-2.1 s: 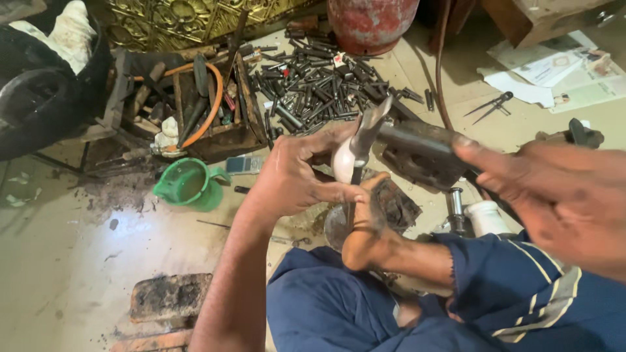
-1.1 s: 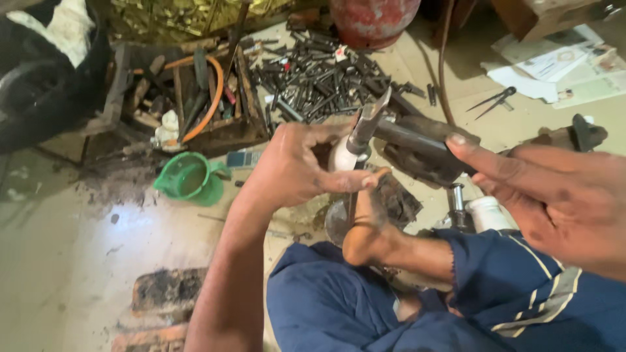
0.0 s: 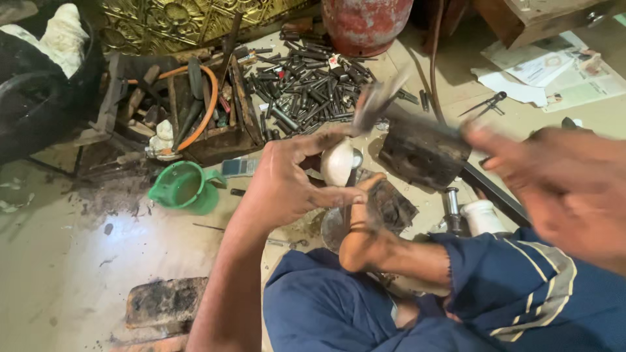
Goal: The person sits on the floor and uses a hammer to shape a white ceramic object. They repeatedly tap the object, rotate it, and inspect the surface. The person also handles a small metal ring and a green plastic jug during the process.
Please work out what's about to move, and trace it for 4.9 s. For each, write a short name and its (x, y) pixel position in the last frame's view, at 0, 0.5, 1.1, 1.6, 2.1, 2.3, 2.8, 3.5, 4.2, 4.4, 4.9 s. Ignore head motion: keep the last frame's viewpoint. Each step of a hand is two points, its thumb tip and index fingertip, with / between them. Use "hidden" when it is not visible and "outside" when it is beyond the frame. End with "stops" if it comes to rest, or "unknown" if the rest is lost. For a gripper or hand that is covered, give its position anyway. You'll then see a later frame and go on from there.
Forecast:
steel hammer with dark handle: (458, 139) (457, 138) (501, 109) (492, 108) (500, 98) (468, 132) (474, 129) (423, 312) hidden hidden hidden
small white dome-shaped cap: (337, 163) (340, 172) (342, 153) (338, 155) (339, 154) (341, 161) (342, 161) (318, 222) (376, 242) (376, 244) (374, 247)
left hand: (362, 195)/(352, 124) (360, 200)/(345, 132) (363, 197)/(348, 126) (365, 192)/(347, 135) (374, 185)/(346, 141) (379, 185)/(352, 136) (376, 183)/(357, 154) (278, 226)/(336, 198) (362, 249)/(364, 240) (361, 252)/(366, 243) (358, 253)/(365, 245)
right hand: (498, 180)/(476, 139) (490, 184)/(474, 135) (505, 165)/(498, 125) (507, 162)/(499, 132) (510, 163)/(498, 123) (488, 169)/(472, 127) (474, 187)/(452, 145) (430, 312)/(409, 300) (393, 247)/(382, 231) (398, 243)/(386, 233) (397, 250)/(386, 236)

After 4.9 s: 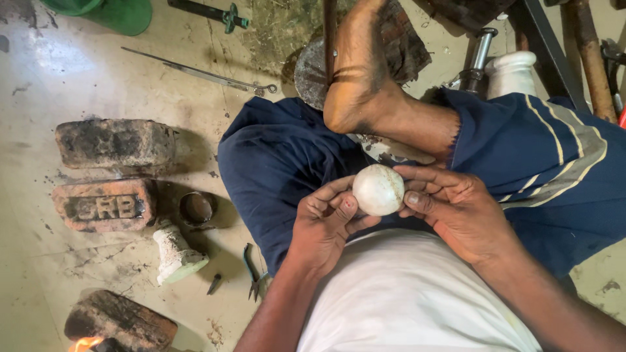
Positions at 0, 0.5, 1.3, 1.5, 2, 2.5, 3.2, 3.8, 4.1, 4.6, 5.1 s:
small white dome-shaped cap: (378, 190) (385, 211) (385, 228) (385, 235) (387, 221) (423, 180) (533, 42) (446, 193) (453, 216) (446, 224) (437, 226)
white vase-shaped vessel: (512, 74) (512, 74) (512, 74) (512, 74) (512, 74) (512, 74) (512, 74) (413, 223) (413, 222) (415, 235) (412, 242)
left hand: (353, 198)/(365, 182) (366, 213)/(372, 204) (370, 224)/(378, 221) (371, 235)/(378, 230) (369, 220)/(375, 221) (400, 196)/(408, 186) (354, 183)/(359, 171) (426, 225)/(411, 161) (431, 265)/(415, 179) (443, 279)/(427, 186) (441, 273)/(423, 182)
right hand: (410, 200)/(397, 173) (412, 209)/(400, 195) (404, 222)/(395, 218) (405, 231)/(397, 228) (397, 215)/(387, 209) (411, 202)/(426, 145) (510, 59)/(545, 18) (436, 227)/(438, 155) (442, 253)/(444, 185) (448, 269)/(454, 193) (445, 268)/(450, 194)

